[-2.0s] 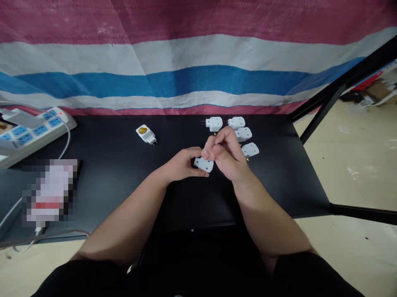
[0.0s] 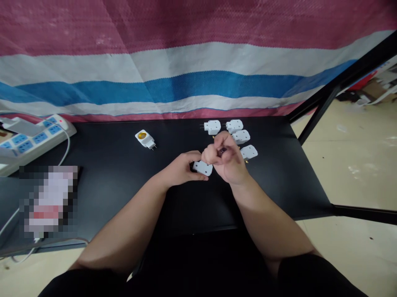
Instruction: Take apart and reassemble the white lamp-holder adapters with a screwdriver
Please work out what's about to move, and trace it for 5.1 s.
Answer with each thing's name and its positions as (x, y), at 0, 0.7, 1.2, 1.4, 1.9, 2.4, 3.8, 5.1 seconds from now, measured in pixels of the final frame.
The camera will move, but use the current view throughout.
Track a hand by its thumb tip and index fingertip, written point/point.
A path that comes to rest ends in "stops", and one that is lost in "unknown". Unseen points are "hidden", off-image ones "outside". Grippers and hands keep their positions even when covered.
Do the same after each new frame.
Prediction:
small dark screwdriver: (221, 152) (235, 143) (227, 148) (224, 149) (216, 154) (217, 147) (215, 155) (220, 153)
right hand: (226, 149)/(217, 151) (259, 124)/(232, 146) (220, 146)/(214, 156) (205, 159)/(207, 158) (206, 156)/(212, 150) (211, 158)/(217, 151) (220, 145)/(206, 154) (224, 141)/(215, 158)

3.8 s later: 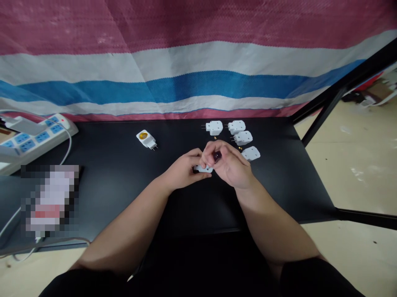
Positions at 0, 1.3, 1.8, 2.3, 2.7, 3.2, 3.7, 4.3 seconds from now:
white lamp-holder adapter: (204, 168) (205, 167) (204, 168) (204, 167) (204, 167) (204, 165) (202, 162) (197, 153)
small dark screwdriver: (216, 156) (222, 155) (229, 155) (230, 151) (233, 147) (235, 145) (233, 146) (228, 151)
left hand: (211, 176)/(208, 171) (211, 176)/(213, 168) (211, 176)/(213, 169) (211, 176)/(214, 168) (211, 176)/(215, 165) (210, 176)/(209, 161) (208, 171)/(209, 157) (198, 152)/(197, 145)
right hand: (222, 146)/(208, 155) (227, 143)/(217, 160) (243, 131)/(225, 151) (246, 121)/(227, 148) (256, 119)/(234, 144) (249, 121)/(242, 139) (241, 125)/(238, 141) (235, 128)/(236, 142)

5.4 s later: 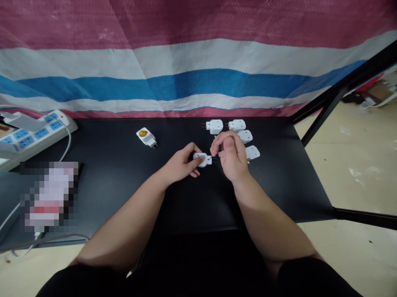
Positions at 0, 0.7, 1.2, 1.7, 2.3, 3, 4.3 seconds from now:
small dark screwdriver: (220, 148) (217, 149) (209, 157) (216, 152) (225, 150) (230, 150) (222, 151)
left hand: (206, 158)/(200, 156) (205, 158)/(211, 157) (207, 160)/(207, 163) (206, 158)/(210, 159) (207, 161)/(212, 161) (208, 161)/(209, 164) (208, 162)/(212, 160)
right hand: (226, 136)/(217, 147) (216, 148)/(218, 141) (211, 152)/(203, 165) (222, 142)/(215, 149) (234, 133)/(223, 150) (250, 132)/(228, 143) (227, 140)/(226, 146)

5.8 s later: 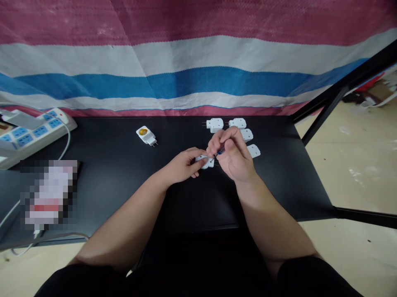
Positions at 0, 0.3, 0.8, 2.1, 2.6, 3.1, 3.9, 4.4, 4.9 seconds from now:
white lamp-holder adapter: (207, 162) (207, 163) (207, 163) (178, 135) (183, 141) (200, 158) (199, 157) (200, 157) (193, 150)
small dark screwdriver: (220, 150) (228, 148) (231, 147) (192, 163) (186, 171) (178, 180) stops
left hand: (209, 161)/(209, 163) (209, 162)/(210, 163) (209, 163)/(212, 161) (182, 142)/(180, 128) (183, 151)/(187, 138) (198, 166)/(204, 143) (198, 166)/(195, 156) (198, 166)/(196, 156) (195, 158)/(190, 148)
right hand: (226, 140)/(223, 145) (240, 129)/(224, 145) (244, 124)/(226, 141) (191, 166)/(191, 166) (180, 185)/(172, 183) (198, 159)/(198, 155) (201, 165)/(196, 155) (201, 165)/(197, 155) (205, 157)/(202, 143)

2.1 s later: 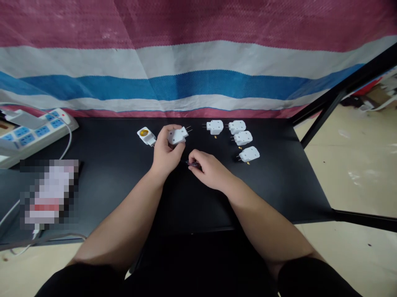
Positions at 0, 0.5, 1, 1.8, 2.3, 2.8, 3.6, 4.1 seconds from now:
white lamp-holder adapter: (178, 136) (183, 142) (200, 159) (199, 158) (200, 158) (193, 152) (195, 148) (201, 150)
small dark screwdriver: (192, 164) (186, 171) (178, 180) stops
white adapter back cover: hidden hidden hidden hidden hidden (206, 150) (200, 167) (200, 167)
left hand: (182, 143)/(181, 129) (183, 152)/(187, 139) (198, 167)/(204, 145) (198, 167)/(195, 157) (197, 167)/(196, 157) (195, 159)/(190, 149) (195, 154)/(189, 142) (198, 156)/(193, 138)
right hand: (191, 167)/(191, 166) (180, 186)/(172, 184) (198, 160)/(198, 156) (200, 166)/(196, 156) (201, 166)/(197, 156) (205, 158)/(202, 144) (205, 146)/(209, 137) (199, 154)/(205, 141)

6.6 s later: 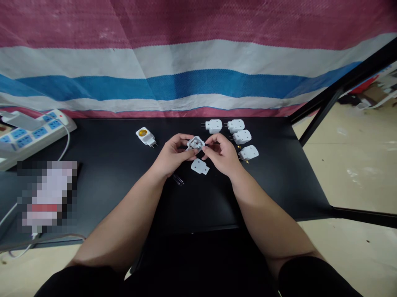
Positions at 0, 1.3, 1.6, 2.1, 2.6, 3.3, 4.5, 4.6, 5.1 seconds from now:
left hand: (200, 152)/(194, 139) (203, 155)/(196, 142) (201, 155)/(193, 137) (200, 154)/(195, 138) (202, 158)/(200, 138) (198, 153)/(193, 136) (201, 153)/(198, 138) (201, 156)/(199, 138) (202, 160)/(203, 140)
right hand: (201, 148)/(207, 146) (202, 149)/(203, 150) (206, 148)/(206, 150) (201, 148)/(200, 147) (201, 148)/(200, 149) (217, 149)/(217, 148) (204, 147)/(203, 149) (204, 146)/(204, 148) (202, 148)/(208, 147)

